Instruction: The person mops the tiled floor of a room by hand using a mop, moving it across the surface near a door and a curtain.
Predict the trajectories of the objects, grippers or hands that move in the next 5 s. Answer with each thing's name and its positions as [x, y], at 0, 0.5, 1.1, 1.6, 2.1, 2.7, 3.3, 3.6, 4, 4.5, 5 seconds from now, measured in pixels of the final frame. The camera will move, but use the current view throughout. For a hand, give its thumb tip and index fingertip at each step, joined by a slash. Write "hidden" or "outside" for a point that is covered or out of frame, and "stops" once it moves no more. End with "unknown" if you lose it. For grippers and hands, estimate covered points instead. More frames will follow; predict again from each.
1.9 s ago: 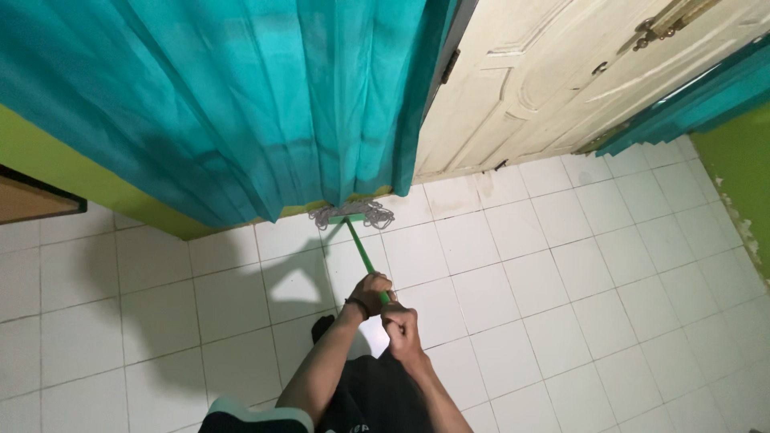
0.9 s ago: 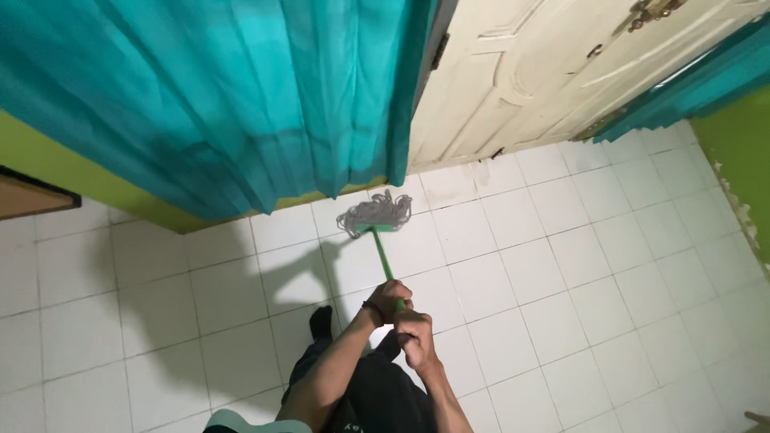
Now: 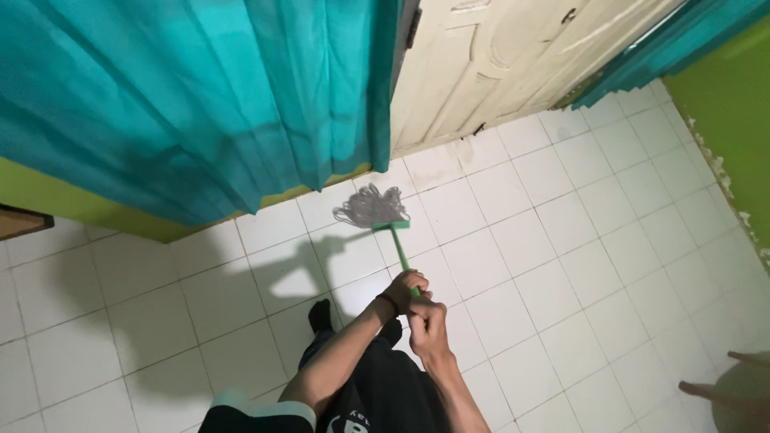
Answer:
green-handled mop with grey strings: [397, 242] [371, 250] [303, 237] [335, 255] [319, 254] [307, 223] [334, 231] [332, 235] [342, 221] [345, 273] [346, 259]
left hand: [428, 291]/[414, 292] [413, 306]/[406, 304] [353, 275]/[351, 277] [392, 290]/[383, 291] [371, 283]/[364, 284] [371, 268]/[355, 278] [383, 280]/[371, 282] [395, 281]/[379, 293] [410, 282]/[392, 293] [417, 304]/[404, 314] [397, 289]/[385, 296]
right hand: [413, 313]/[418, 321] [417, 329]/[425, 325] [360, 308]/[367, 307] [392, 307]/[401, 312] [363, 313]/[372, 311] [362, 324]/[371, 316] [377, 301]/[375, 305] [392, 328]/[403, 331] [410, 345]/[417, 345] [425, 345]/[430, 343] [397, 322]/[406, 322]

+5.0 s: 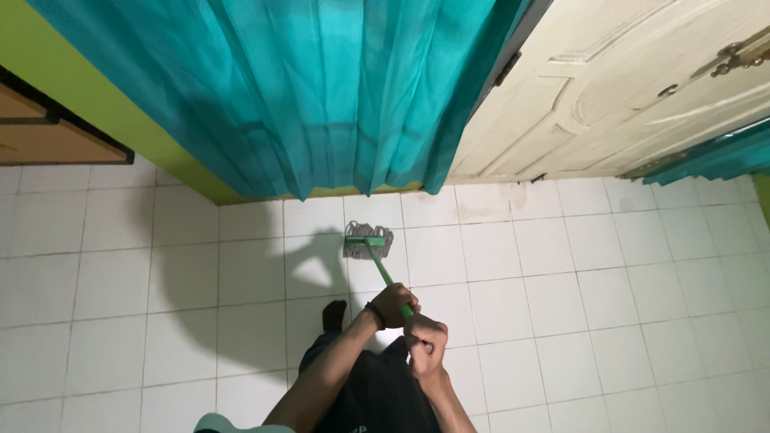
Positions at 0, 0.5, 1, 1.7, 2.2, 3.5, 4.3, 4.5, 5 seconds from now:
green-handled mop with grey strings: [378, 262] [374, 235] [368, 217] [326, 211] [363, 207] [285, 208] [336, 207] [352, 208] [310, 210]
left hand: [417, 306]/[404, 310] [412, 279]/[401, 287] [407, 274]/[403, 276] [372, 262]/[361, 266] [412, 262]/[396, 264] [334, 260]/[324, 261] [371, 260]/[353, 260] [384, 262]/[376, 261] [362, 269]/[356, 269]
right hand: [413, 337]/[421, 340] [402, 310]/[406, 311] [396, 300]/[402, 298] [355, 289]/[365, 288] [400, 277]/[402, 284] [309, 284]/[314, 284] [332, 271]/[330, 279] [349, 277]/[355, 281] [339, 291]/[350, 290]

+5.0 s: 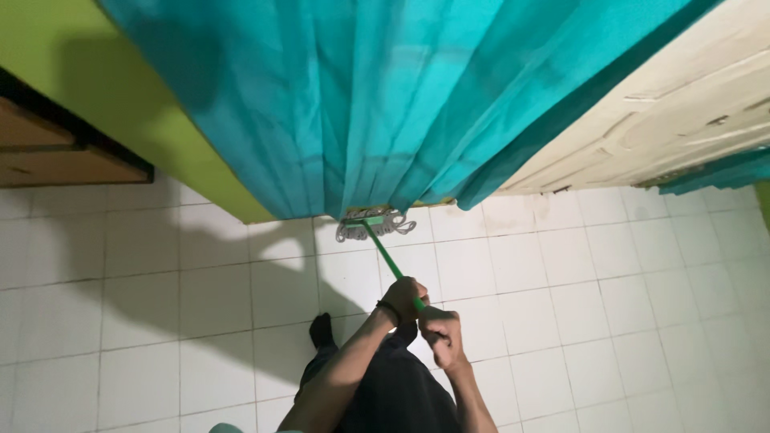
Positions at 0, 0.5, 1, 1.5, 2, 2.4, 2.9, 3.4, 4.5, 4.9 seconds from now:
green-handled mop with grey strings: [380, 247] [355, 249] [408, 255] [407, 273] [405, 269] [402, 250] [432, 278] [450, 255] [474, 292] [471, 296]
left hand: [425, 303]/[419, 302] [397, 296]/[378, 298] [442, 294]/[420, 293] [456, 317]/[436, 319] [437, 315]/[421, 321] [432, 317]/[419, 319] [456, 336]/[439, 339] [455, 321]/[445, 323] [481, 363]/[454, 354] [471, 354]/[450, 350]
right hand: [431, 338]/[438, 336] [389, 324]/[397, 336] [420, 313]/[420, 311] [465, 330]/[464, 346] [434, 348]/[440, 360] [432, 353]/[432, 348] [457, 361]/[458, 373] [454, 356]/[458, 364] [457, 386]/[478, 397] [457, 377]/[470, 388]

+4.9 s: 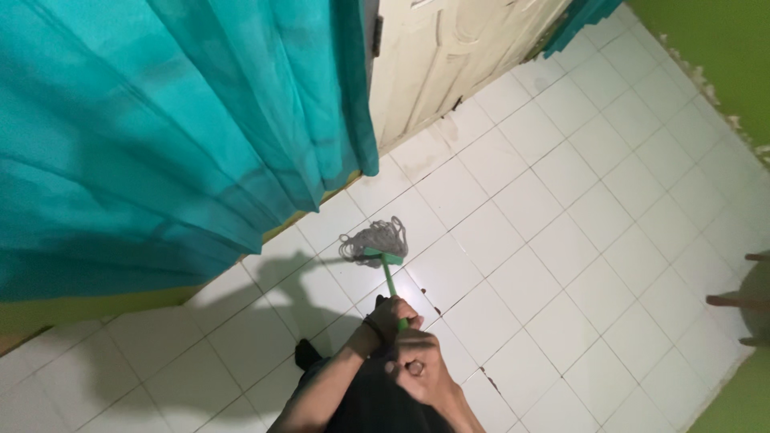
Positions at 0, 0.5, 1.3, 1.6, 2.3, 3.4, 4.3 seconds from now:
green-handled mop with grey strings: [387, 272] [385, 252] [388, 259] [396, 282] [405, 231] [396, 234] [379, 236]
left hand: [422, 318]/[402, 325] [420, 301]/[405, 306] [424, 312]/[406, 317] [436, 322]/[415, 330] [436, 271]/[423, 277] [425, 291]/[413, 295] [406, 298]/[393, 302]
right hand: [392, 366]/[410, 368] [404, 346]/[421, 348] [404, 346]/[424, 352] [414, 360]/[431, 366] [431, 300]/[437, 305] [415, 329]/[430, 337] [384, 340]/[402, 349]

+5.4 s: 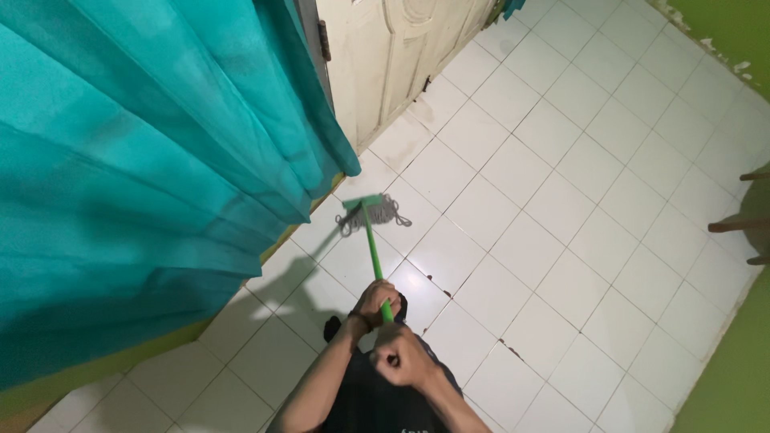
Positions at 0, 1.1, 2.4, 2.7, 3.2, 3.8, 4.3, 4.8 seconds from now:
green-handled mop with grey strings: [371, 238] [363, 255] [347, 256] [343, 255] [365, 262] [349, 236] [334, 246] [330, 248]
left hand: [397, 302]/[384, 304] [403, 293]/[396, 297] [392, 295]/[380, 295] [403, 273]/[382, 289] [398, 286]/[384, 298] [392, 269]/[379, 280] [380, 278]/[369, 290] [383, 267]/[373, 278]
right hand: [377, 356]/[396, 359] [393, 341]/[412, 337] [382, 325]/[378, 323] [388, 297]/[399, 318] [380, 350]/[387, 346] [377, 314]/[396, 320] [382, 326]/[398, 325] [384, 309]/[397, 312]

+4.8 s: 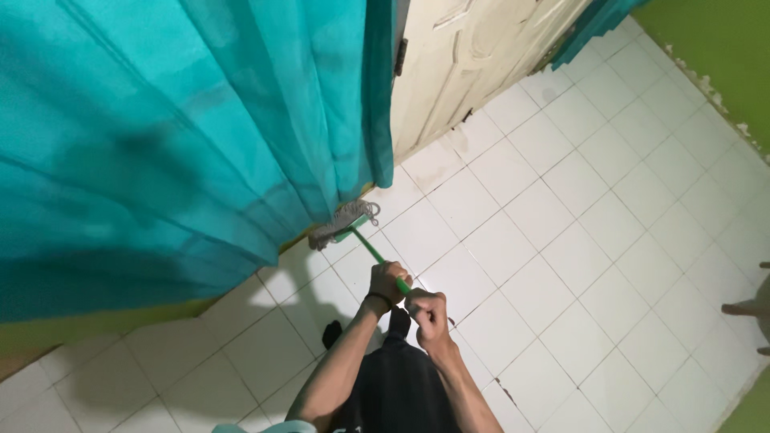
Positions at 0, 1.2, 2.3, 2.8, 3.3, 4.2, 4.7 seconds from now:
green-handled mop with grey strings: [366, 243] [343, 254] [378, 290] [388, 278] [396, 254] [403, 304] [431, 317]
left hand: [409, 272]/[398, 281] [396, 282]/[390, 287] [428, 313]/[420, 317] [421, 320]/[409, 323] [417, 312]/[405, 316] [413, 371]/[409, 368] [448, 384]/[434, 382]
right hand: [415, 310]/[426, 315] [405, 313]/[416, 314] [442, 321]/[436, 342] [412, 352]/[423, 365] [401, 350]/[414, 371] [408, 405]/[415, 426] [439, 431]/outside

